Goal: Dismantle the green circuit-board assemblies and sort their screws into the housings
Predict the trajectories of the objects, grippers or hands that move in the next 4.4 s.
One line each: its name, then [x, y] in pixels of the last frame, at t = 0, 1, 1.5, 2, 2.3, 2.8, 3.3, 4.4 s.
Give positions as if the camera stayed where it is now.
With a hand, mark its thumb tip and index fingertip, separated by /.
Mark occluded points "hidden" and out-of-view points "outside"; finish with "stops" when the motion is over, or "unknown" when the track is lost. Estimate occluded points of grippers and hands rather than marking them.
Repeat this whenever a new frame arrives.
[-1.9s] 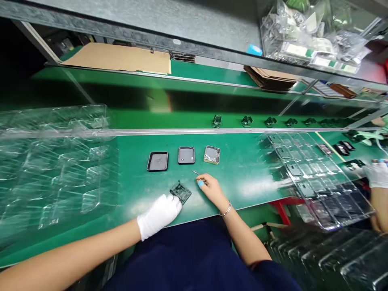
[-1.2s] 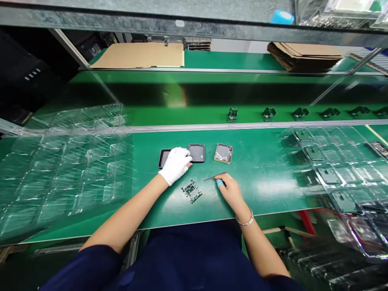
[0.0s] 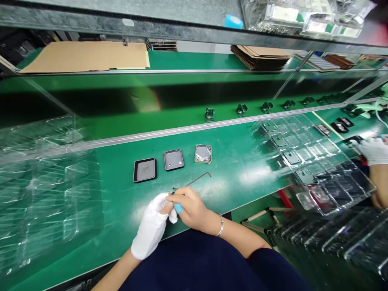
green circuit-board assembly: [174, 194] [174, 194] [174, 194] [179, 203] [174, 197] [175, 205] [175, 205] [178, 200]
right hand: [179, 205]/[164, 199] [198, 171]/[195, 171] [177, 213]/[175, 206] [188, 192]/[190, 191] [187, 193]/[189, 194] [184, 200]/[181, 202] [184, 197]/[180, 200] [184, 195]/[180, 195]

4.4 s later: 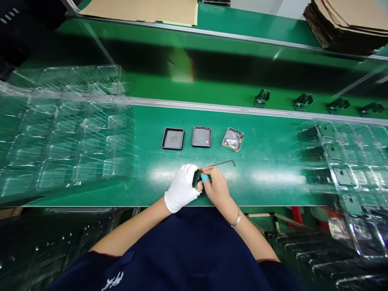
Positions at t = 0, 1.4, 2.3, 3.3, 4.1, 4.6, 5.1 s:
left hand: [199, 180]/[200, 171] [176, 159]/[180, 148] [191, 175]/[192, 179] [197, 181]/[197, 167] [192, 173]/[191, 175] [189, 171]/[187, 175] [188, 170]/[189, 167]
right hand: [205, 177]/[201, 175] [200, 140]/[194, 140] [193, 177]/[190, 177] [205, 175]/[202, 177] [204, 177]/[196, 174] [201, 177]/[194, 174] [201, 173]/[195, 172]

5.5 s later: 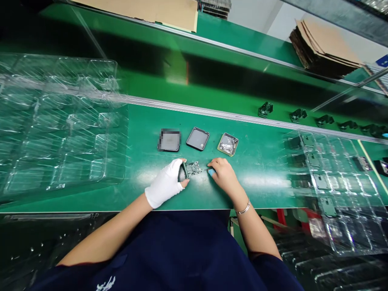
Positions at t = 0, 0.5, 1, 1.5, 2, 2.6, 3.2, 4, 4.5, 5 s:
green circuit-board assembly: [190, 170] [189, 175] [190, 175] [190, 175] [189, 174] [189, 175] [187, 172] [193, 178] stops
left hand: [187, 179]/[186, 162] [186, 183]/[186, 166] [185, 183]/[186, 166] [186, 184]/[186, 167] [184, 182]/[185, 165] [182, 183]/[186, 166] [184, 181]/[185, 166] [175, 162]/[174, 147] [165, 144]/[167, 138] [174, 159]/[177, 152]
right hand: [214, 171]/[207, 168] [207, 174]/[199, 174] [209, 178]/[201, 177] [209, 178]/[201, 178] [209, 178]/[200, 177] [208, 178]/[201, 176] [206, 171]/[202, 169] [236, 145]/[229, 142] [231, 139]/[229, 139] [237, 140]/[232, 139]

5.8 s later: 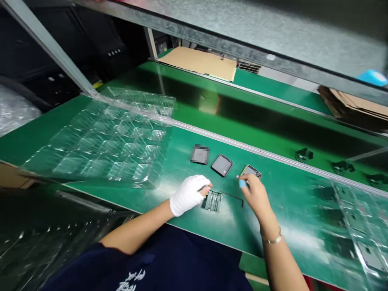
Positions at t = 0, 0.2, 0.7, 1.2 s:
left hand: [210, 188]/[212, 189] [217, 195]/[212, 201] [210, 196]/[215, 190] [211, 195]/[215, 191]
right hand: [242, 183]/[238, 182] [221, 204]/[214, 202] [218, 197]/[216, 197] [215, 198]/[212, 197]

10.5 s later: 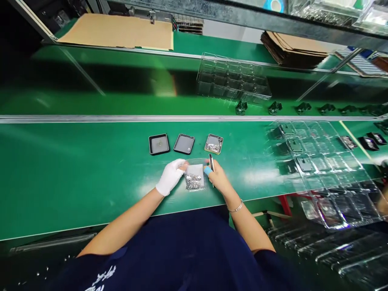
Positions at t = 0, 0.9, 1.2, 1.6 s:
metal tweezers: [212, 164] [219, 170] [214, 167] [209, 173]
right hand: [204, 167]/[203, 163] [217, 174]/[212, 169] [214, 176]/[210, 170] [216, 179]/[208, 172]

